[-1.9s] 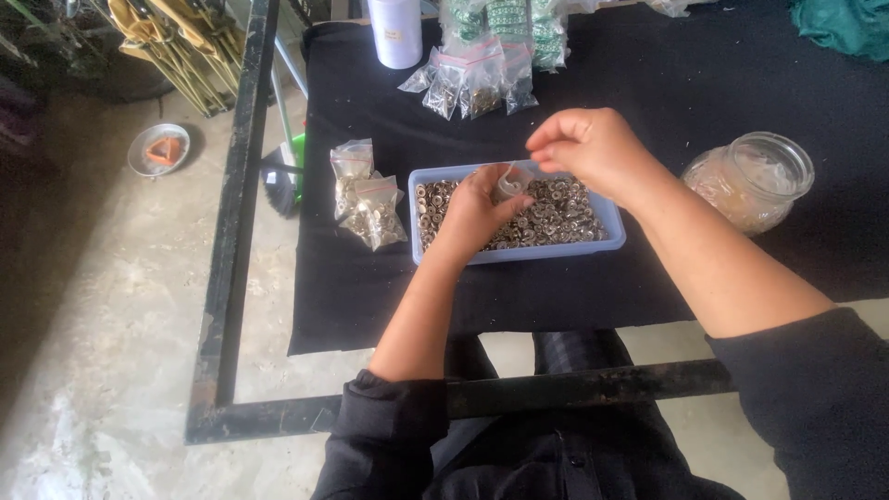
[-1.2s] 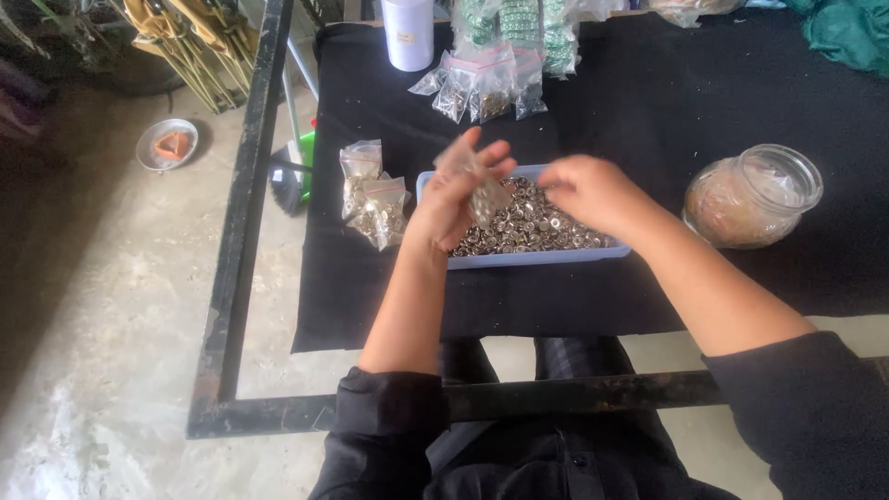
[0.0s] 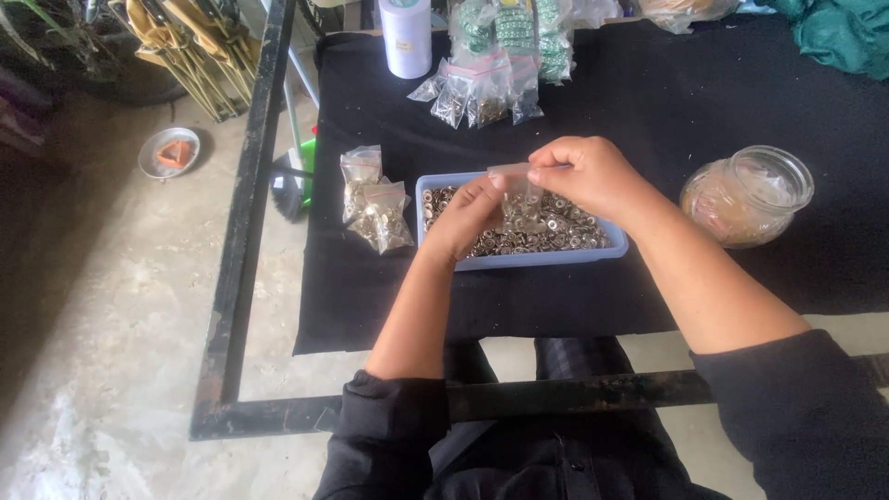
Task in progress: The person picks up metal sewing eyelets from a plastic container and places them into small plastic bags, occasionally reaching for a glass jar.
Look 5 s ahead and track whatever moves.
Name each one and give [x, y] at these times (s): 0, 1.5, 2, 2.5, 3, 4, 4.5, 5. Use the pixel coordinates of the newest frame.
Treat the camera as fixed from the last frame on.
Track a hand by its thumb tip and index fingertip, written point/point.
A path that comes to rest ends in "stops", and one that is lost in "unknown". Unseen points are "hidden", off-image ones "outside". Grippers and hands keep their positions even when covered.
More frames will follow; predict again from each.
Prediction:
small clear zip bag of eyelets: [520, 199] [504, 188] [508, 184] [512, 187] [513, 185] [377, 233] [360, 227] [358, 217]
left hand: [503, 174]/[519, 185] [508, 184]/[513, 176] [526, 201]/[514, 167] [533, 204]/[519, 168] [524, 201]/[519, 163] [363, 225]/[373, 217] [343, 212]/[350, 210] [347, 223]/[312, 206]
right hand: [533, 177]/[534, 176] [545, 176]/[532, 158] [559, 197]/[551, 191] [522, 171]/[515, 160] [521, 161]/[512, 163] [536, 233]/[514, 191] [656, 237]/[637, 212] [757, 192]/[752, 174]

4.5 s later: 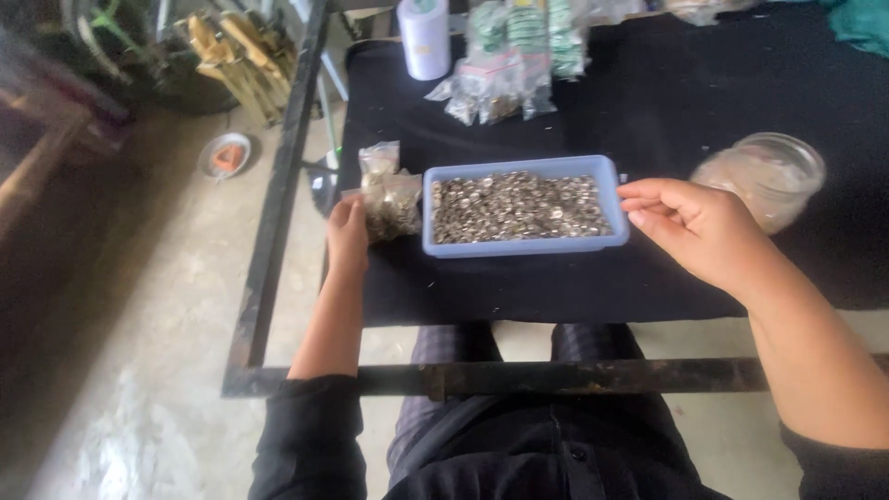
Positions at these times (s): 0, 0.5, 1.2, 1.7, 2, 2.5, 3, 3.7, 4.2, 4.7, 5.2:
small clear zip bag of eyelets: hidden hidden [803, 114] [563, 207] [553, 210] [520, 228] [500, 210] [513, 173] [524, 181] stops
pinch of metal eyelets: hidden hidden hidden hidden hidden hidden hidden hidden [556, 162] [549, 163] [534, 159]
left hand: [359, 201]/[366, 199] [361, 209]/[331, 195] [482, 191]/[484, 146] [556, 210]/[557, 205] [558, 204]/[559, 203] [537, 225]/[548, 222] [496, 212]/[521, 194] [530, 189]/[516, 154] [543, 204]/[530, 167] [544, 198]/[522, 167] [543, 198]/[521, 167]
right hand: [638, 217]/[621, 194] [766, 179]/[763, 162] [845, 106]/[858, 109] [609, 192]/[612, 177] [561, 200]/[560, 191] [539, 236]/[519, 228] [524, 189]/[503, 189] [552, 201]/[542, 188] [557, 161]/[550, 151] [544, 169]/[532, 153] [540, 169]/[522, 154]

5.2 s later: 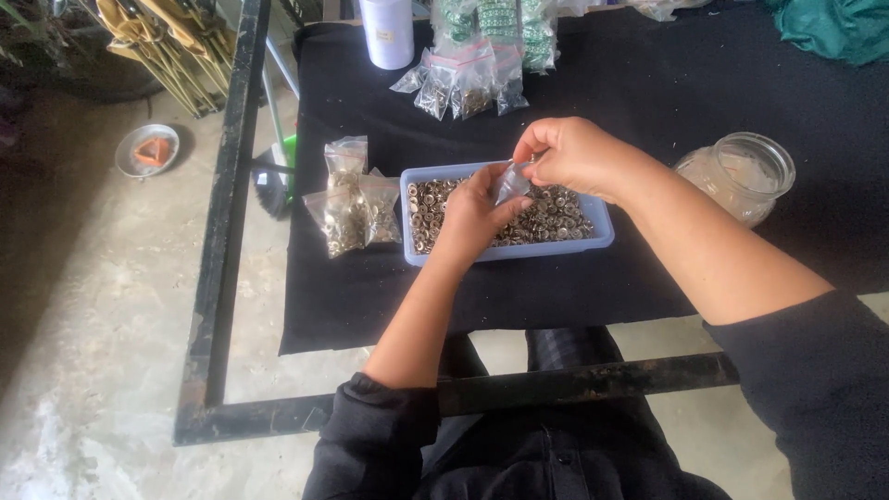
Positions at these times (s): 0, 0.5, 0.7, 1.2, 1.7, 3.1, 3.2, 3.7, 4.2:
small clear zip bag of eyelets: [510, 185] [499, 178] [486, 173] [503, 182] [506, 184] [492, 176] [498, 180] [507, 185] [505, 184]
pinch of metal eyelets: hidden hidden hidden [548, 181] [521, 165] hidden hidden hidden hidden
pinch of metal eyelets: hidden hidden hidden hidden hidden [537, 189] [542, 183] [529, 165] hidden
left hand: [536, 206]/[509, 172] [524, 192]/[499, 165] [515, 182]/[486, 159] [526, 199]/[502, 170] [533, 203]/[505, 170] [514, 189]/[491, 163] [520, 196]/[499, 168] [534, 206]/[511, 173] [534, 205]/[510, 172]
right hand: [535, 176]/[514, 159] [553, 190]/[539, 185] [519, 237]/[503, 202] [548, 190]/[541, 176] [521, 172]/[510, 156] [543, 191]/[533, 179] [550, 184]/[541, 171] [529, 172]/[519, 156] [522, 174]/[502, 157]

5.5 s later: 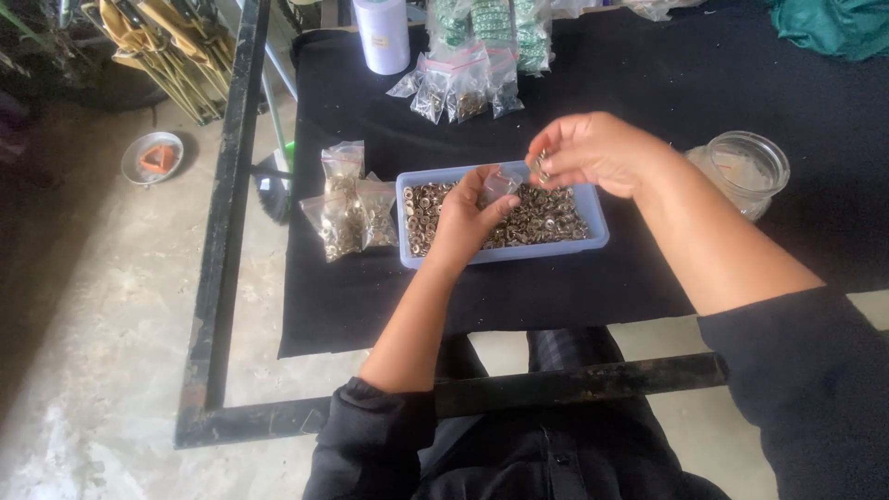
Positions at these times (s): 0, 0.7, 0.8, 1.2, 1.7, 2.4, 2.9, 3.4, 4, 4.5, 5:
small clear zip bag of eyelets: [497, 186] [500, 186] [501, 185] [498, 186] [490, 216] [509, 205] [474, 219] [351, 246] [348, 231] [348, 245] [348, 245]
small clear zip bag of eyelets: hidden hidden hidden hidden hidden hidden hidden hidden hidden [755, 151] [627, 182]
pinch of metal eyelets: [540, 165] [510, 174] hidden hidden hidden hidden hidden hidden hidden hidden hidden
left hand: [525, 204]/[504, 175] [525, 203]/[505, 175] [523, 203]/[504, 175] [522, 203]/[503, 174] [476, 185]/[514, 172] [497, 191]/[504, 175] [475, 203]/[480, 201] [338, 229]/[340, 234] [325, 218]/[332, 210] [315, 215]/[303, 184] [618, 253]/[592, 176]
right hand: [541, 170]/[531, 151] [517, 173]/[503, 159] [517, 166]/[502, 154] [521, 157]/[503, 142] [504, 194]/[502, 190] [520, 185]/[521, 188] [531, 198]/[521, 186] [576, 242]/[563, 230] [715, 167]/[721, 156] [797, 140]/[786, 145] [660, 174]/[651, 174]

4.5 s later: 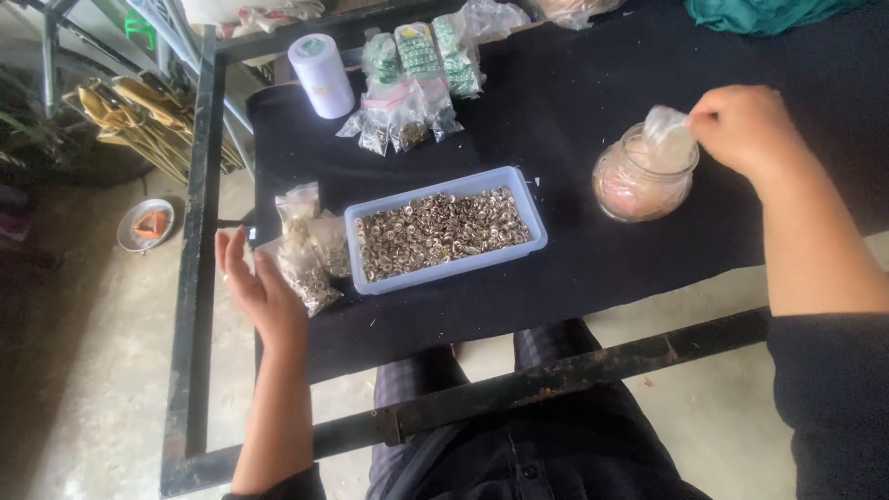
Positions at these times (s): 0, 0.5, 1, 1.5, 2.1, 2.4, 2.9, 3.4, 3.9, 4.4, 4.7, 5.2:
small clear zip bag of eyelets: [668, 136] [529, 185] [459, 266] [457, 313] [473, 342] [454, 298] [374, 237] [364, 221] [369, 220] [382, 211] [397, 212] [373, 210]
left hand: [257, 257]/[244, 231] [524, 252]/[493, 186] [480, 247]/[471, 243] [488, 311]/[493, 289] [483, 352]/[494, 347] [471, 322]/[476, 307] [339, 225]/[380, 189] [330, 201]/[350, 178] [371, 199]/[361, 184] [395, 210]/[378, 181] [424, 220]/[392, 198] [398, 214]/[372, 198]
right hand: [700, 121]/[694, 126] [555, 174]/[549, 175] [479, 244]/[462, 230] [484, 314]/[465, 304] [478, 372]/[468, 372] [471, 298]/[471, 315] [429, 214]/[425, 219] [406, 249]/[398, 230] [394, 263]/[404, 238] [415, 236]/[420, 236] [431, 207]/[404, 189] [425, 250]/[416, 227]

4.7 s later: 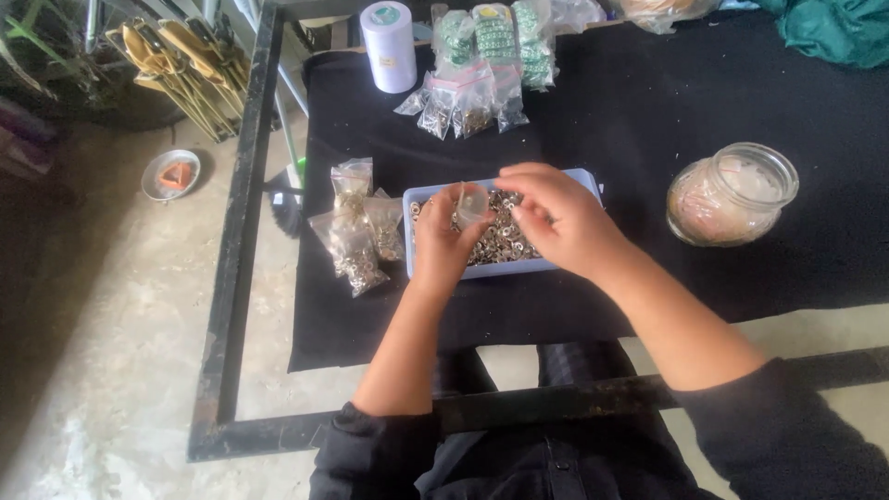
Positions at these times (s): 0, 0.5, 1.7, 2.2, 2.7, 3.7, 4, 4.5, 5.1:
small clear zip bag of eyelets: [469, 207] [444, 202] [509, 197] [507, 196] [488, 191] [505, 199] [505, 196] [503, 197] [491, 191]
pinch of metal eyelets: hidden hidden hidden hidden hidden [541, 170] [515, 175] hidden hidden
left hand: [497, 220]/[468, 192] [470, 209]/[444, 189] [512, 220]/[496, 192] [512, 220]/[493, 192] [510, 206]/[487, 187] [511, 221]/[492, 194] [512, 218]/[492, 194] [512, 219]/[493, 194] [507, 208]/[480, 188]
right hand: [519, 209]/[497, 186] [491, 250]/[481, 224] [529, 188]/[515, 167] [527, 188]/[507, 162] [545, 220]/[536, 203] [540, 170]/[528, 157] [515, 180]/[506, 165] [514, 184]/[497, 167] [518, 250]/[513, 222]

